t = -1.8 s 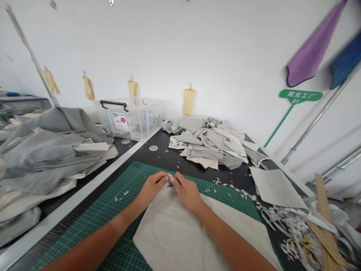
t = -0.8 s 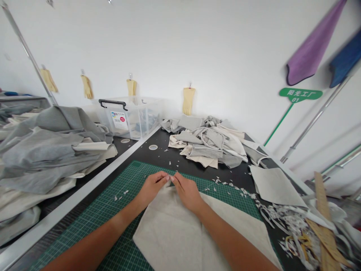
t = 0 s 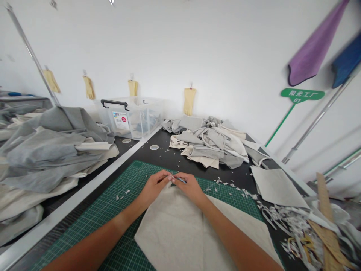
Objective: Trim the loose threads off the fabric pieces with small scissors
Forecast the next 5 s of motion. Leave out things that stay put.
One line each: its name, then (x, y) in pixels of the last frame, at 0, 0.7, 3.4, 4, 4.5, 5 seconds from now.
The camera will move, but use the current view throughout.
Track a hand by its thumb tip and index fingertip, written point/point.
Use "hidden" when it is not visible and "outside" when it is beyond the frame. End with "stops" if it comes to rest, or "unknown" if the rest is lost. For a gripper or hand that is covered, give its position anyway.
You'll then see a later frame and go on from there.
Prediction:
off-white rectangular fabric piece: (197, 232) (202, 226) (161, 213) (199, 223) (193, 220) (188, 221)
small blue thread scissors: (180, 179) (194, 162) outside (272, 166) (230, 184) (200, 171)
left hand: (171, 177)/(173, 178) (174, 185)/(169, 190) unknown
right hand: (174, 179)/(172, 182) (189, 162)/(189, 165) (312, 236)/(319, 235) (261, 176)/(276, 191) (230, 191)/(232, 194) (196, 171)/(195, 170)

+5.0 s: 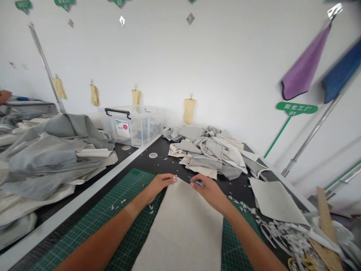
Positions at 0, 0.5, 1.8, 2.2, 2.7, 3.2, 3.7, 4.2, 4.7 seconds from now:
small blue thread scissors: (197, 182) (185, 183) stops
right hand: (193, 182)/(191, 181) (182, 183)/(181, 186) (184, 182)/(182, 184) (182, 183)/(182, 183) (183, 182)/(181, 186) (183, 183)/(182, 187) (182, 184)/(183, 189) (182, 184)/(183, 189) (183, 181)/(182, 186)

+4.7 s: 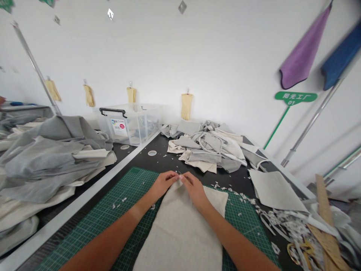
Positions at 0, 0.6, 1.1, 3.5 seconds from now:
off-white rectangular fabric piece: (182, 233) (184, 232) (186, 217) (214, 178)
left hand: (178, 177)/(180, 179) (183, 182)/(183, 183) (185, 177)/(186, 178) (143, 132)/(150, 135)

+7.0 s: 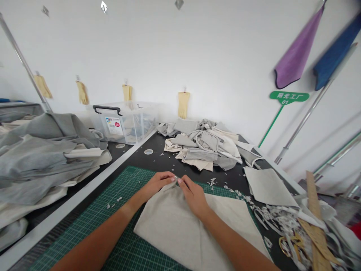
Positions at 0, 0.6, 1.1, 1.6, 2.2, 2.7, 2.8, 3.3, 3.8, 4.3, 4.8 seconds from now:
off-white rectangular fabric piece: (193, 230) (193, 231) (193, 231) (193, 232) (194, 233) (199, 227) (199, 227) (200, 228) (184, 201) (183, 164) (182, 196)
small blue thread scissors: (180, 181) (180, 181) (179, 182) (180, 183) (186, 183) (198, 183) (204, 184) (220, 191) (226, 182) (238, 152) hidden
left hand: (175, 179)/(177, 181) (176, 180)/(178, 181) (176, 181)/(177, 182) (176, 180)/(177, 184) (177, 180)/(179, 182) (169, 171)/(170, 174) (167, 172)/(167, 174) (163, 170)/(163, 172) (144, 152)/(144, 152) (138, 134)/(139, 135) (144, 153)/(147, 157)
right hand: (181, 180)/(181, 187) (180, 181)/(181, 188) (180, 182)/(182, 188) (182, 182)/(182, 189) (180, 181)/(179, 182) (195, 186)/(196, 188) (203, 189)/(204, 191) (219, 198)/(232, 198) (224, 188)/(234, 190) (230, 152)/(245, 161) (235, 150)/(247, 160)

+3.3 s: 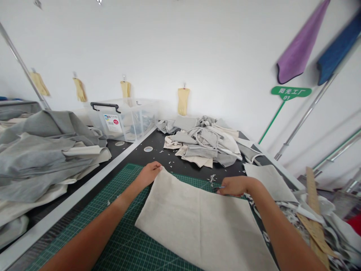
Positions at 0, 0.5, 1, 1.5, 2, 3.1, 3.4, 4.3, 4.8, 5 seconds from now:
off-white rectangular fabric piece: (200, 224) (184, 198) (183, 161) (181, 193) (183, 206) (196, 169) (198, 166) (195, 174) (196, 172) (198, 171)
small blue thread scissors: (220, 187) (226, 179) (238, 148) hidden hidden (265, 142) (274, 140) (266, 138) (269, 139) (273, 139)
left hand: (163, 168)/(163, 169) (143, 150)/(143, 149) (136, 130)/(137, 132) (141, 150)/(145, 154) (137, 198)/(140, 206) (147, 139)/(150, 138) (144, 137)/(147, 131) (146, 138)/(150, 134) stops
right hand: (219, 194)/(231, 194) (224, 184)/(234, 186) (231, 149)/(245, 157) (235, 146)/(247, 156) (233, 146)/(246, 156) (251, 140)/(263, 151) (255, 138)/(271, 149) (250, 138)/(266, 150) (255, 138)/(268, 148) (257, 138)/(271, 148)

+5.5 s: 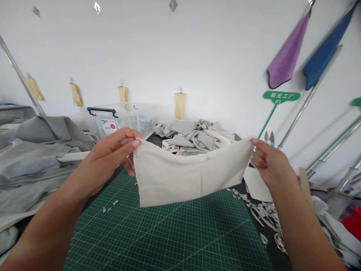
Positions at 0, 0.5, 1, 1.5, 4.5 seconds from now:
off-white rectangular fabric piece: (193, 176) (195, 179) (197, 192) (195, 171) (109, 164)
small blue thread scissors: (270, 140) (272, 140) (276, 140) (284, 139) (188, 181)
left hand: (141, 143)/(145, 140) (142, 144)/(145, 142) (143, 158)/(147, 161) (135, 139)/(137, 140) unknown
right hand: (251, 140)/(263, 149) (254, 139)/(269, 150) (256, 139)/(270, 150) (260, 137)/(273, 148) (189, 179)/(191, 184)

